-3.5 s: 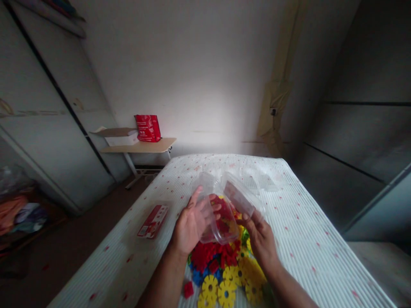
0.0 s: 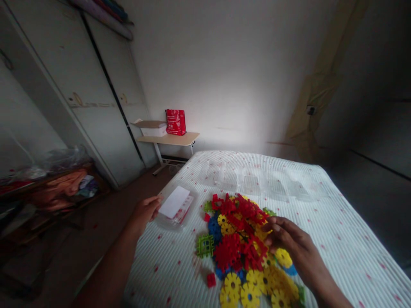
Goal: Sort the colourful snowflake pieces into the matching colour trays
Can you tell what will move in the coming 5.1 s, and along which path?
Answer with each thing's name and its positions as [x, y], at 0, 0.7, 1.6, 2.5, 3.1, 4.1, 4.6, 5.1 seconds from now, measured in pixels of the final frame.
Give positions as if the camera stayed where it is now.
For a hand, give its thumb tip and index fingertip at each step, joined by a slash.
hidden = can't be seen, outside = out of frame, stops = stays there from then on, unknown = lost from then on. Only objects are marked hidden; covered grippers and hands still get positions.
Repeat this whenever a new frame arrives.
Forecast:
bunch of red snowflake pieces: [238, 233] [238, 233] [238, 233] [238, 233] [250, 233] hidden hidden hidden
pile of colourful snowflake pieces: [245, 251] [245, 251] [245, 251] [245, 251] [257, 251] [263, 244] [260, 247] [258, 247]
right hand: [274, 226]/[268, 222] [276, 226]/[268, 224] [278, 225]/[269, 227] [293, 234]/[291, 221] [267, 233]/[267, 215] [265, 213]/[266, 201] [248, 203]/[247, 192] [277, 254]/[272, 215]

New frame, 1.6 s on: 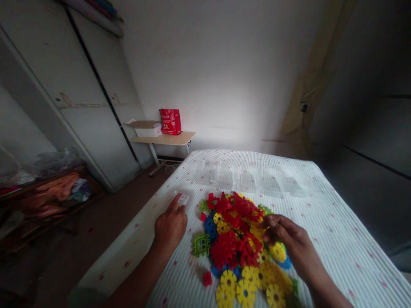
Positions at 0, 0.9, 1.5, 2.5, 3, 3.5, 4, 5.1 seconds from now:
bunch of red snowflake pieces: [234, 230] [234, 230] [244, 230] hidden hidden hidden hidden hidden
pile of colourful snowflake pieces: [241, 249] [241, 249] [252, 247] [257, 241] [254, 244] [253, 243] [247, 235] [246, 241]
left hand: [183, 214]/[184, 209] [217, 295]/[220, 231] [237, 266]/[242, 224] [254, 237]/[254, 227] [248, 245]/[244, 238] [239, 259]/[233, 221] [252, 292]/[249, 235] [249, 242]/[245, 234]
right hand: [271, 221]/[263, 223] [287, 229]/[285, 217] [262, 229]/[262, 212] [259, 209]/[260, 197] [243, 201]/[242, 190] [271, 249]/[267, 211] [271, 284]/[273, 235] [242, 206]/[242, 200]

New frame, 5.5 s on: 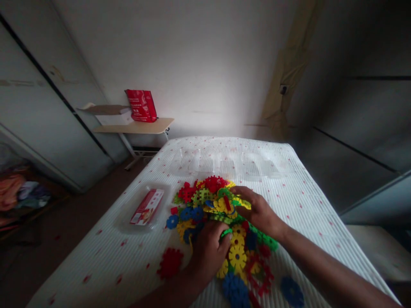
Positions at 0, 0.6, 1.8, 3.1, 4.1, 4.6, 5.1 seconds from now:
left hand: [227, 234]/[229, 233] [213, 232]/[212, 219] [212, 233]/[216, 219] [216, 194]/[206, 181] [198, 184]/[196, 180] [206, 179]/[203, 177] unknown
right hand: [239, 207]/[231, 192] [257, 262]/[258, 226] [232, 208]/[215, 199] [224, 200]/[222, 184] [228, 185]/[230, 181] [213, 183]/[219, 179] [213, 190]/[215, 177]

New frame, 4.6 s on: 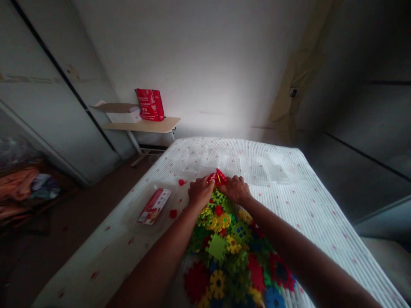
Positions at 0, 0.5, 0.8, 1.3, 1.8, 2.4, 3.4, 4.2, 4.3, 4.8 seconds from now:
pile of colourful snowflake pieces: [227, 245] [228, 244] [233, 245] [239, 255] [239, 253] [233, 242] [231, 236] [231, 241] stops
right hand: [221, 186]/[226, 181] [222, 193]/[223, 180] [239, 201]/[241, 186] [259, 217]/[256, 205] [287, 256]/[279, 225] [262, 279]/[256, 242] [258, 246]/[256, 211] [261, 227]/[252, 203] [272, 224]/[257, 206] unknown

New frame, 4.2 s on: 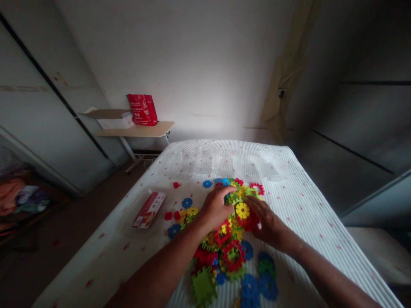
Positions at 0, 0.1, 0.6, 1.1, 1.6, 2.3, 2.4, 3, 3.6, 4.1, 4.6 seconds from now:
pile of colourful snowflake pieces: [225, 238] [226, 239] [228, 237] [228, 240] [223, 239] [223, 243] [223, 243] [223, 243] [221, 234] [223, 217] [222, 217]
left hand: [229, 206]/[238, 190] [233, 211]/[247, 196] [225, 190]/[226, 186] [232, 188]/[231, 183] [219, 191]/[219, 174] [212, 204]/[215, 188] [213, 209]/[219, 194] [203, 290]/[206, 234] outside/[204, 244] [223, 256]/[228, 222] [222, 222]/[227, 198]
right hand: [254, 223]/[243, 201] [263, 219]/[249, 202] unknown

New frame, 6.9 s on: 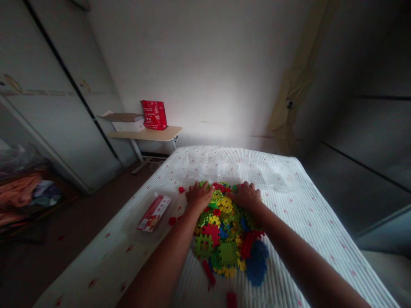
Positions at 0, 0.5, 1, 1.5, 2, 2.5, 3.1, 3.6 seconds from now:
pile of colourful snowflake pieces: [227, 230] [228, 235] [238, 244] [235, 250] [235, 251] [241, 253] [230, 252] [233, 254]
left hand: [212, 188]/[208, 183] [218, 193]/[218, 187] [233, 211]/[241, 203] [198, 196]/[196, 191] [197, 192]/[193, 191] [206, 207]/[210, 205] [193, 242]/[196, 224] [195, 235]/[190, 217]
right hand: [226, 192]/[236, 190] [226, 204]/[228, 194] [256, 222]/[249, 216] [217, 200]/[215, 189] [215, 205]/[219, 203] [238, 213]/[238, 216] [182, 191]/[173, 185] [191, 206]/[191, 205]

